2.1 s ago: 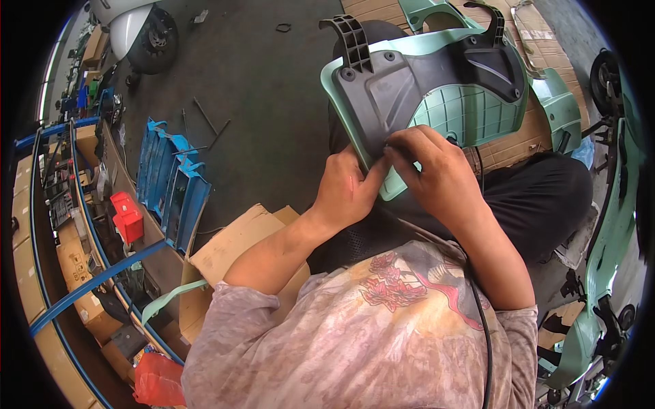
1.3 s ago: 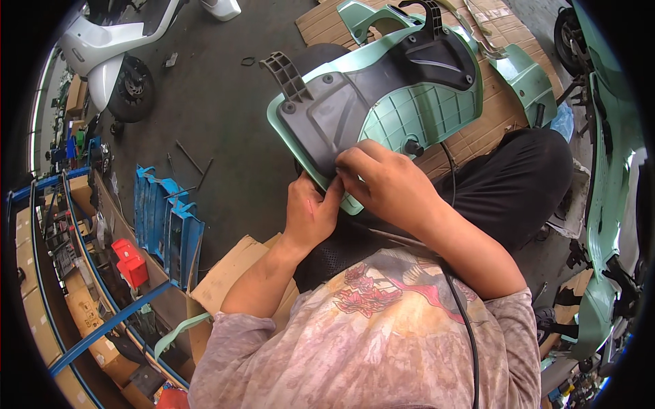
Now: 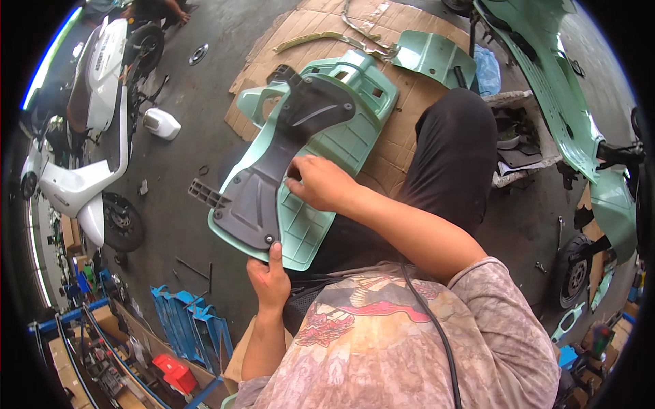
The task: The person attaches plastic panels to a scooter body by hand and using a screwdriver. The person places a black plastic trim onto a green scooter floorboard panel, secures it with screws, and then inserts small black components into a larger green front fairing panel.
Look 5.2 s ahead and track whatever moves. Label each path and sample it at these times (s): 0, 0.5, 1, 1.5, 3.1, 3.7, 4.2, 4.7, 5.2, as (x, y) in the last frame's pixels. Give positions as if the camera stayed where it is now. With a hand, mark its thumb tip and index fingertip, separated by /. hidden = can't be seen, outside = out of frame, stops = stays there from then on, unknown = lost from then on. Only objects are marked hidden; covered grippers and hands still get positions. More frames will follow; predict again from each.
green panel with black hinged trim: (287, 174) (283, 165) (269, 182) (268, 188) (251, 204) (256, 205) (259, 204) (264, 209) (272, 196)
long green-handled screwdriver: hidden hidden hidden (536, 113) (404, 144) hidden hidden hidden (264, 299)
small silver screw: (269, 238) (226, 240) (203, 254) (224, 239) (240, 231) (255, 231) (260, 230) (263, 238) (261, 236)
left hand: (282, 243)/(282, 247) (232, 246)/(232, 233) (203, 259)/(215, 246) (220, 249)/(229, 236) (239, 240)/(248, 232) (257, 241)/(257, 235) (263, 242)/(262, 235) stops
right hand: (290, 182)/(296, 173) (471, 166)/(471, 167) (455, 181)/(465, 179) (536, 134)/(533, 129) (530, 159)/(505, 64) unknown

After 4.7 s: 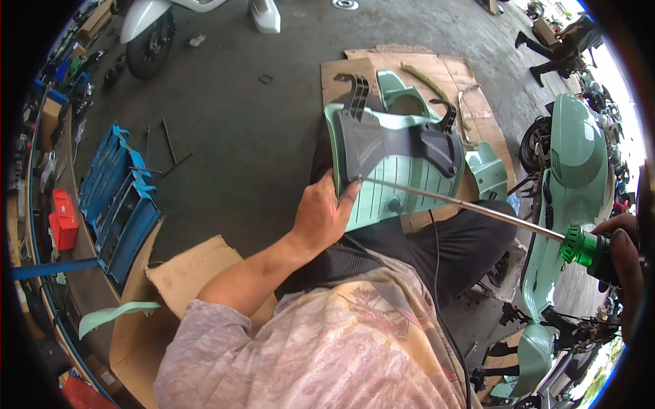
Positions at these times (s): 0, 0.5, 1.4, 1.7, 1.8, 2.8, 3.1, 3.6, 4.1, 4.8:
long green-handled screwdriver: hidden (522, 223) (536, 231) (540, 229) (546, 235) (537, 235) (531, 217) (526, 214) (533, 217) (483, 156)
small silver screw: (360, 178) (355, 175) (358, 171) (355, 173) (357, 173) hidden hidden hidden (345, 171) (328, 175)
left hand: (360, 185)/(351, 179) (355, 182)/(345, 176) (355, 178)/(347, 173) (358, 180)/(347, 175) (359, 180)/(348, 174) (352, 178)/(342, 173) (348, 175)/(332, 173) (356, 179)/(344, 176) (343, 176)/(337, 159) (328, 182)/(324, 152)

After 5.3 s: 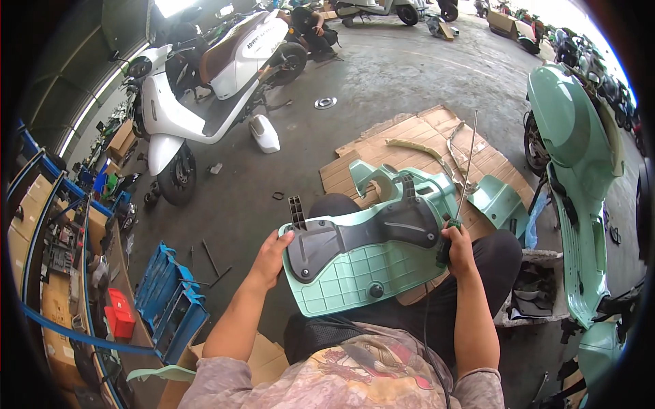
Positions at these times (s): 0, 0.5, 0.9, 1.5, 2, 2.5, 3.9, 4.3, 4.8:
green panel with black hinged trim: (363, 251) (359, 249) (353, 251) (359, 249) (334, 247) (315, 251) (370, 250) (370, 241) (360, 239)
long green-handled screwdriver: (462, 199) (538, 218) hidden hidden hidden hidden hidden hidden hidden
small silver screw: (305, 272) (298, 273) (290, 269) (303, 270) (263, 275) hidden hidden hidden hidden
small silver screw: hidden hidden hidden hidden hidden (452, 241) (383, 223) (318, 206) (324, 260)
left hand: (288, 233)/(292, 231) (286, 236)/(293, 231) (277, 229)/(285, 225) (283, 233)/(292, 231) (257, 242)/(276, 244) (247, 242)/(267, 244) (341, 268)/(333, 249) (334, 266)/(322, 246) (329, 265)/(321, 251)
right hand: (444, 229)/(442, 226) (510, 244)/(509, 241) (485, 328)/(485, 328) (459, 338)/(461, 340) (460, 330)/(463, 331) (452, 244)/(454, 244) (389, 228)/(385, 216) (323, 209)/(325, 200) (330, 260)/(328, 256)

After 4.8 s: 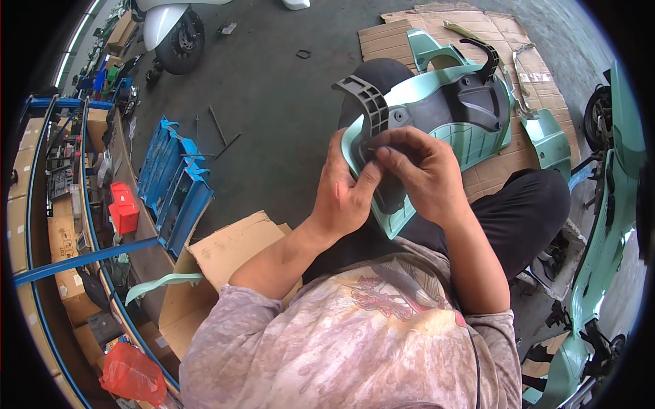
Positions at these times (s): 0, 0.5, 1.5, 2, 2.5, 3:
green panel with black hinged trim: (428, 133) (444, 133) (449, 139) (434, 139) (433, 144) (435, 144)
small silver screw: (372, 150) (379, 152) (393, 154) (367, 135) (362, 134) (369, 133)
left hand: (377, 159)/(367, 133) (386, 175)/(368, 141) (396, 163)/(393, 140) (377, 146)/(366, 120) (371, 143)/(356, 116) (373, 140)/(363, 117)
right hand: (382, 153)/(377, 145) (383, 164)/(388, 160) (408, 152)/(410, 145) (541, 249)/(539, 246) (470, 263)/(474, 265) (484, 267)/(492, 269)

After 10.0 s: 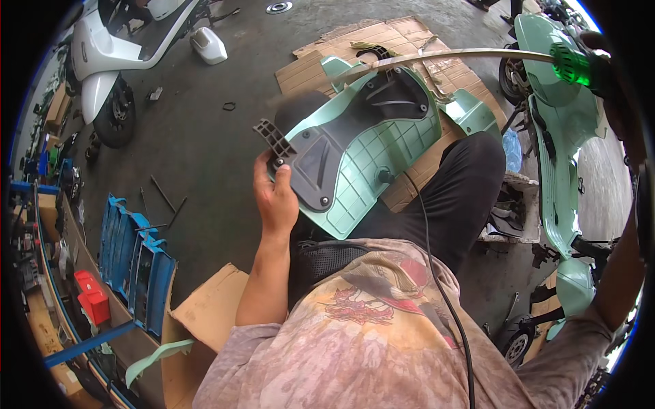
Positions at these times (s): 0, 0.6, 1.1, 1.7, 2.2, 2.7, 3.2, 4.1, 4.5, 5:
green panel with black hinged trim: (358, 148) (324, 150) (289, 150) (339, 141) (359, 130) (353, 121) stops
small silver screw: (324, 200) (278, 219) (276, 225) (313, 217) (348, 198) (347, 195) (349, 192) hidden hidden hidden
small silver screw: (278, 162) (236, 182) hidden hidden hidden hidden hidden hidden hidden hidden
small silver screw: hidden hidden hidden hidden (483, 100) (320, 136) (317, 137) hidden hidden hidden
left hand: (282, 168)/(278, 151) (245, 184)/(230, 166) (252, 189)/(247, 186) (275, 184)/(263, 173) (302, 177)/(291, 162) (313, 172)/(299, 150) (314, 172)/(301, 151) (308, 176)/(299, 157) stops
right hand: (604, 86)/(587, 64) (465, 222)/(463, 226) (436, 177)/(436, 180) (447, 154)/(445, 154) (487, 106)/(479, 97) (327, 137)/(320, 134) (322, 136)/(318, 131) (317, 143)/(321, 136) (314, 143)/(320, 136) (318, 146)/(321, 139)

